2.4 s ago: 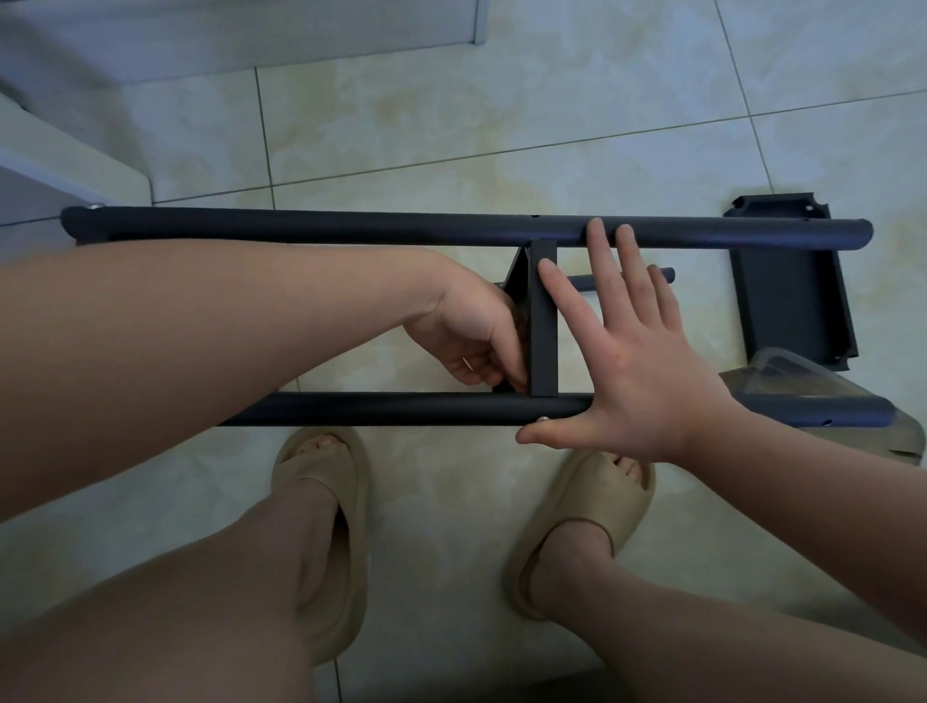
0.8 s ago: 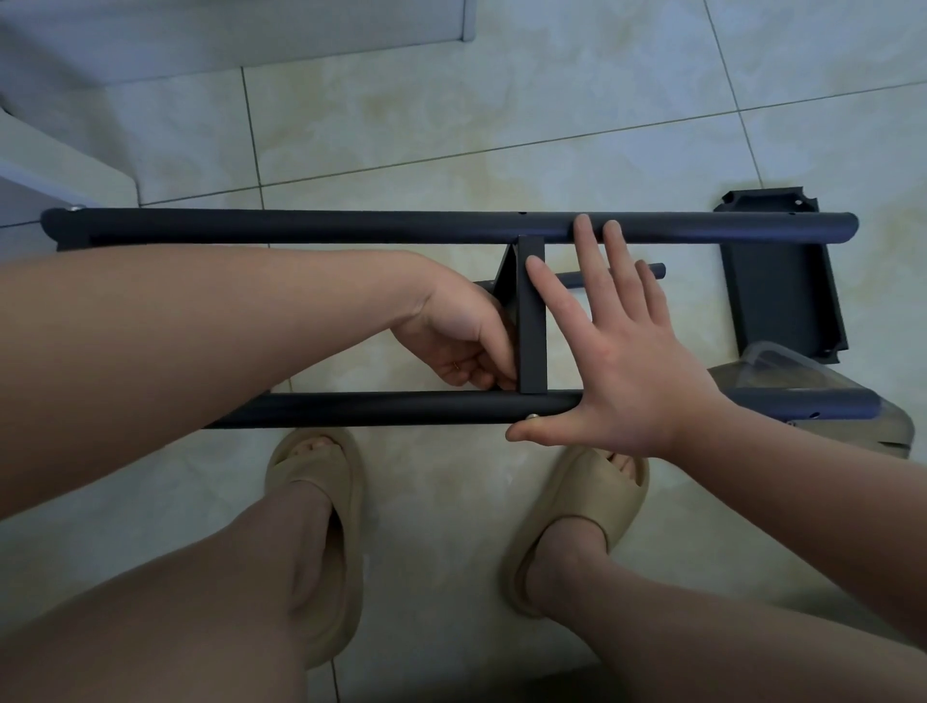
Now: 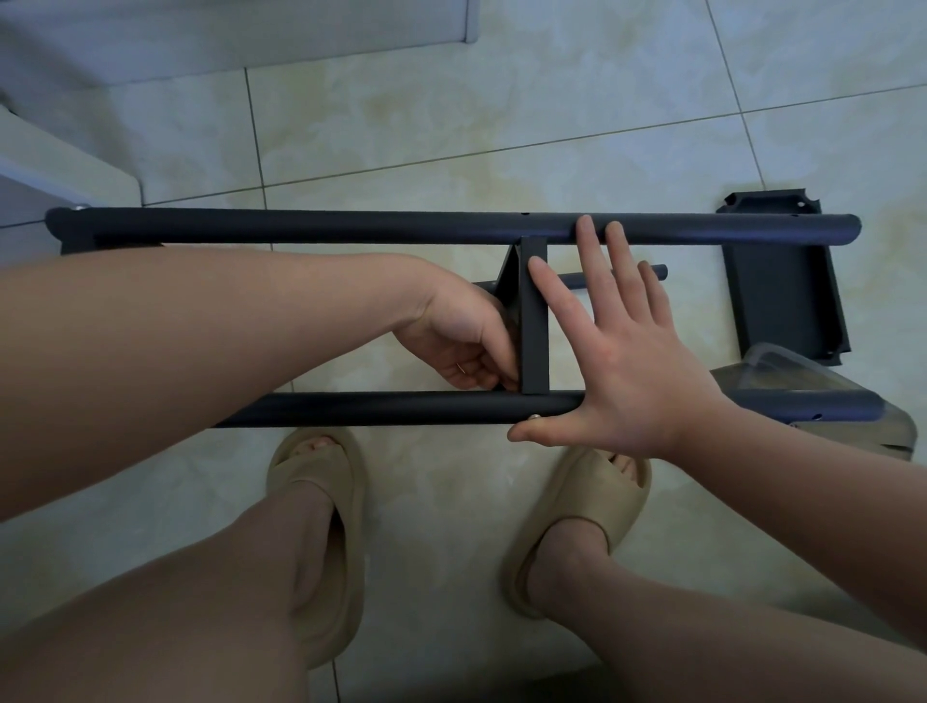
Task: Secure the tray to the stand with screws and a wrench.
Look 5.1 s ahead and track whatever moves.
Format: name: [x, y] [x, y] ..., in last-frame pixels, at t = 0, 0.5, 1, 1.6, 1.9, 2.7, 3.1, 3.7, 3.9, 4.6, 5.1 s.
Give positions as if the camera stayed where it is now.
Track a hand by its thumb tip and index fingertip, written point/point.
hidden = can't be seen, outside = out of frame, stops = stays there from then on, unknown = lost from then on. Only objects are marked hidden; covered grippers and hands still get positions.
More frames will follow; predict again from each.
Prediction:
black metal stand with shelves: [529, 315] [529, 313] [524, 306] [463, 274] [482, 259] [457, 224] [460, 226] [449, 197] [453, 197] [448, 199] [442, 190]
left hand: [510, 383]/[526, 385] [515, 384]/[524, 387] [504, 369]/[515, 377] [385, 362]/[382, 323] [356, 276]/[383, 267] [330, 71]/[353, 51] [352, 85]/[365, 75] [470, 233]/[461, 254] [485, 263]/[472, 269] [472, 267]/[459, 271] [462, 259]/[451, 271]
right hand: [502, 429]/[536, 255] [502, 429]/[536, 255] [503, 425]/[535, 254] [493, 363]/[506, 216] [579, 333]/[586, 228] [489, 77]/outside [457, 97]/[473, 42] [510, 275]/[506, 248] [516, 313]/[508, 290] [524, 312]/[519, 297] [536, 271]/[526, 259]

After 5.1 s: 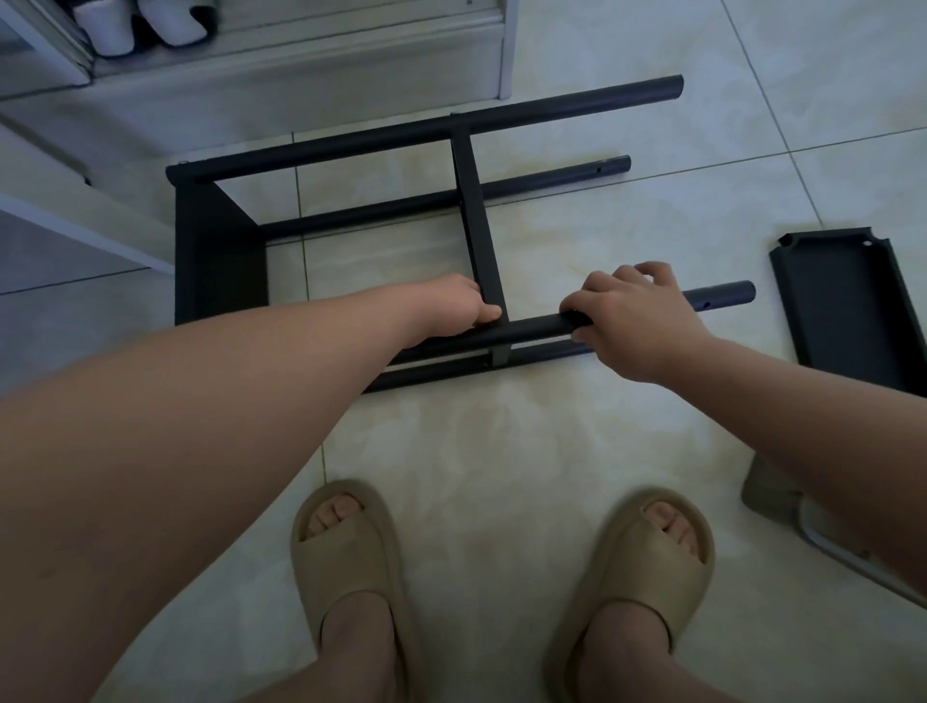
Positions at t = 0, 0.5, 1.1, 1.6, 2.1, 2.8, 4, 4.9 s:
silver screw: hidden hidden hidden hidden [874, 481] [618, 340] [507, 368] [497, 369]
left hand: [498, 310]/[485, 322] [516, 284]/[490, 265] [850, 508]/[813, 454] [811, 483]/[808, 483] [803, 468]/[774, 462] [470, 353]/[466, 348] [480, 364]/[480, 356] [481, 365]/[481, 357]
right hand: [577, 322]/[565, 309] [643, 353]/[625, 284] outside [836, 487]/[834, 467] [880, 486]/[894, 487] [639, 330]/[625, 330] [522, 383]/[513, 374] [506, 376]/[503, 373]

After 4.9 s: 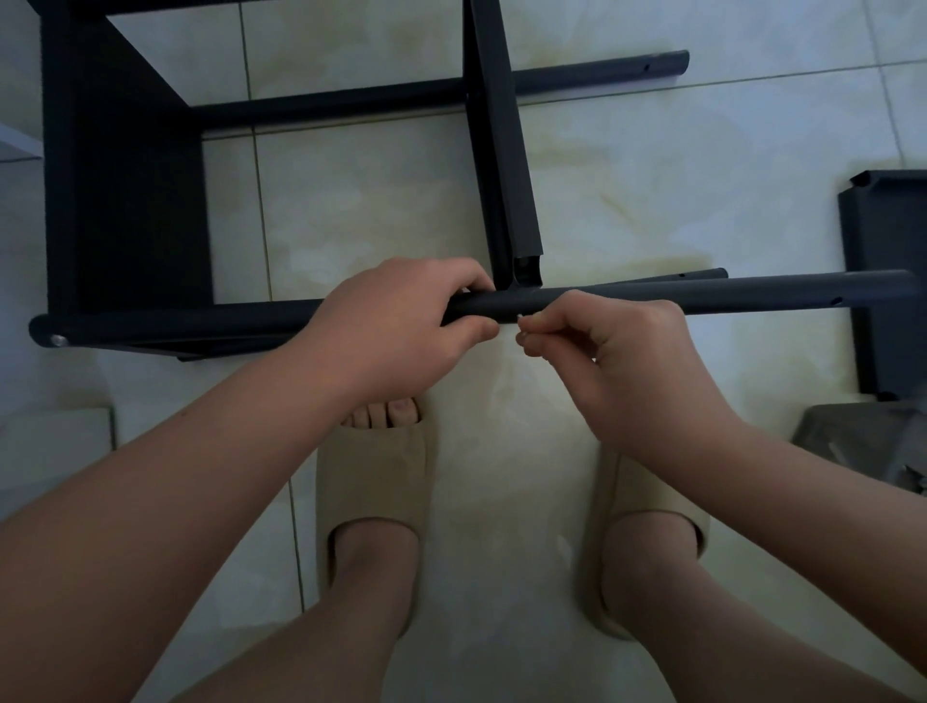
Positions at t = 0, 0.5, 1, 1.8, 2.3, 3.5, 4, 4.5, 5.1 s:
translucent plastic hardware box: [869, 457] [869, 457] [869, 457] [869, 457] [869, 457] [869, 457] outside outside outside
silver screw: [521, 325] [518, 319] [525, 315] [527, 299] [525, 286] hidden [555, 297] [555, 297] hidden
small silver nut: [847, 473] [847, 473] [847, 473] [847, 473] [847, 473] [847, 473] [847, 473] [921, 449] outside
left hand: [499, 317]/[498, 305] [496, 313]/[496, 304] [499, 316]/[501, 308] [543, 230]/[510, 258] [543, 234]/[505, 261] outside [890, 495]/[869, 450] [898, 484]/[920, 472] outside/[905, 326]
right hand: [534, 334]/[529, 330] [531, 335]/[524, 337] [530, 314]/[558, 284] [528, 291]/[568, 276] [527, 276]/[559, 258] outside [873, 494]/[860, 452] [858, 486]/[842, 472] outside

